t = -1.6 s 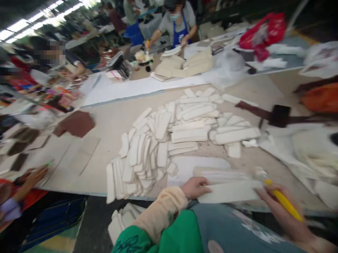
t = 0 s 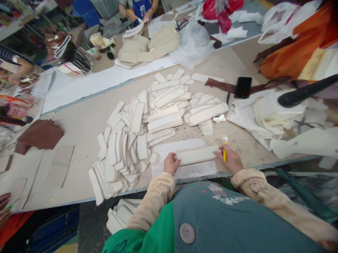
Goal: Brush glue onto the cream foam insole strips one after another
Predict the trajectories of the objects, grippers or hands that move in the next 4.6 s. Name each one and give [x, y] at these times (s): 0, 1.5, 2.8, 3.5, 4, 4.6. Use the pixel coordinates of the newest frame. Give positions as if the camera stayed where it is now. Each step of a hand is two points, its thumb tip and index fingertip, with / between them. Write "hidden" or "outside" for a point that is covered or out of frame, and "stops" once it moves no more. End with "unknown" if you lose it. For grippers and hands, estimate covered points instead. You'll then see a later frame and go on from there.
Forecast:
yellow-handled glue brush: [224, 151] [229, 150] [251, 115] [231, 95] [211, 102] [190, 109]
cream foam insole strip: [198, 155] [198, 154] [212, 138] [193, 153] [184, 153] [172, 154]
left hand: [179, 160]/[176, 156] [179, 160]/[178, 153] [194, 154]/[193, 139] [188, 155]/[185, 154] [175, 173]/[186, 164] [171, 175]/[177, 165]
right hand: [216, 151]/[220, 150] [220, 152]/[222, 146] [224, 129]/[234, 116] [203, 110]/[214, 99] [190, 112]/[198, 103] [175, 119]/[182, 111]

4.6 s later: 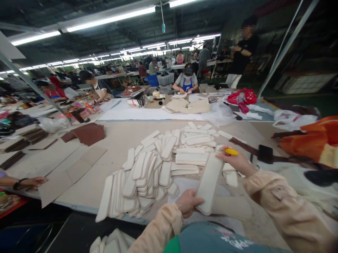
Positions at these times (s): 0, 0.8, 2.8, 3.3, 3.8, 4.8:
yellow-handled glue brush: [230, 151] [202, 143] hidden hidden [205, 144] [225, 140]
cream foam insole strip: [209, 183] [190, 171] hidden hidden [163, 146] [205, 162]
left hand: [207, 202]/[210, 197] [187, 182]/[190, 182] unknown
right hand: [218, 154]/[222, 151] [193, 147]/[198, 144] unknown

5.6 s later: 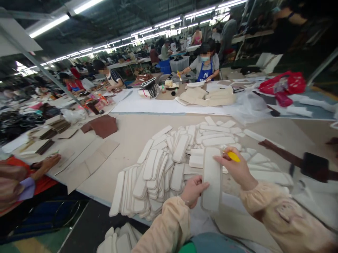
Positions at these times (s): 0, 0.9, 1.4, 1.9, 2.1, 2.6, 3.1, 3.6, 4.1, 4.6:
yellow-handled glue brush: [232, 156] [217, 152] [322, 248] outside outside outside [263, 245] [256, 231] outside [257, 238]
cream foam insole strip: [212, 179] [181, 147] stops
beige insole backing strip: [240, 221] [240, 221] [240, 221] [247, 223] [247, 224] [249, 224] [250, 224] [249, 222] [246, 222] [250, 223]
left hand: [209, 185]/[210, 183] [178, 147]/[178, 145] [208, 186]/[206, 172] [223, 231]/[225, 209] [222, 227]/[224, 210] [222, 224]/[225, 219] [225, 228]/[223, 201] [225, 228]/[221, 198] stops
right hand: [216, 157]/[224, 153] [208, 152]/[212, 150] [304, 235]/[298, 233] outside outside outside [255, 241]/[250, 244] [247, 225]/[243, 230] [295, 246]/[288, 248] [246, 230]/[245, 238]

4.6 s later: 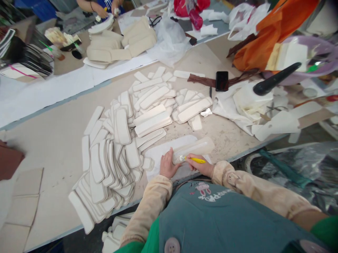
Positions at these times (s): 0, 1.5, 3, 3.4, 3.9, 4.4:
yellow-handled glue brush: [194, 160] [218, 152] [226, 160] [237, 140] [235, 155] [227, 144]
cream foam insole strip: hidden hidden [151, 112] [176, 133] [202, 165] [195, 153]
left hand: [181, 164]/[171, 148] [180, 164]/[172, 148] [139, 117]/[139, 118] [162, 135]/[164, 136] [187, 163]/[186, 161] [178, 162]/[173, 162]
right hand: [187, 160]/[189, 165] [209, 151]/[207, 154] [217, 158]/[216, 155] [228, 139]/[228, 136] [224, 155]/[226, 154] [218, 147]/[220, 145]

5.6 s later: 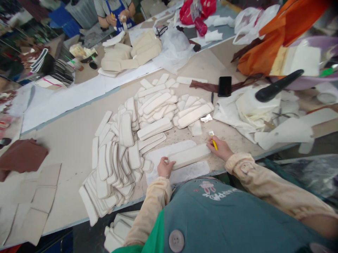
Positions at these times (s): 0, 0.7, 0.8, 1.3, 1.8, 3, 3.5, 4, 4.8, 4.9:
yellow-handled glue brush: [214, 142] [213, 144] [213, 146] [192, 160] [216, 151] [199, 151] [190, 152] [192, 156] [189, 160] [189, 160]
cream foam insole strip: [189, 155] [188, 155] [188, 156] [185, 157] [190, 156] [179, 166] [172, 168] [153, 150] [148, 157] [147, 158]
left hand: [173, 162]/[168, 160] [174, 161]/[168, 159] [173, 161]/[168, 159] [173, 161]/[168, 161] [173, 163]/[169, 163] [172, 150]/[169, 144] [162, 149]/[163, 146] [127, 134]/[125, 131] [115, 140]/[117, 138] [115, 142]/[119, 138]
right hand: [209, 145]/[209, 142] [210, 145]/[209, 142] [209, 146]/[208, 143] [189, 168]/[188, 159] [209, 156]/[208, 148] [183, 153]/[190, 147] [173, 154]/[181, 148] [178, 163]/[184, 155] [176, 165]/[181, 158] [175, 165]/[181, 158]

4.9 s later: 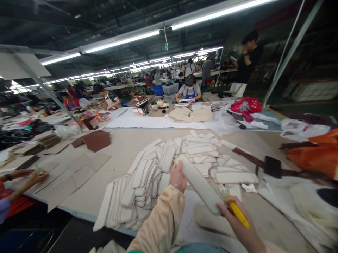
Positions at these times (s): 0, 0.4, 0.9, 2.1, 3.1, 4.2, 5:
yellow-handled glue brush: [236, 210] [225, 204] [231, 208] [241, 236] [261, 242] [238, 230] [224, 225]
cream foam insole strip: [200, 184] [193, 184] [161, 157] [171, 154] stops
left hand: [183, 160]/[182, 159] [194, 182]/[191, 176] [163, 156]/[161, 155] [207, 227]/[206, 207] [206, 225]/[204, 207] stops
right hand: [220, 206]/[226, 204] [211, 202]/[216, 200] [221, 206]/[222, 203] [233, 231]/[230, 235] [251, 232]/[250, 235] [229, 221]/[226, 228] [218, 219]/[215, 225]

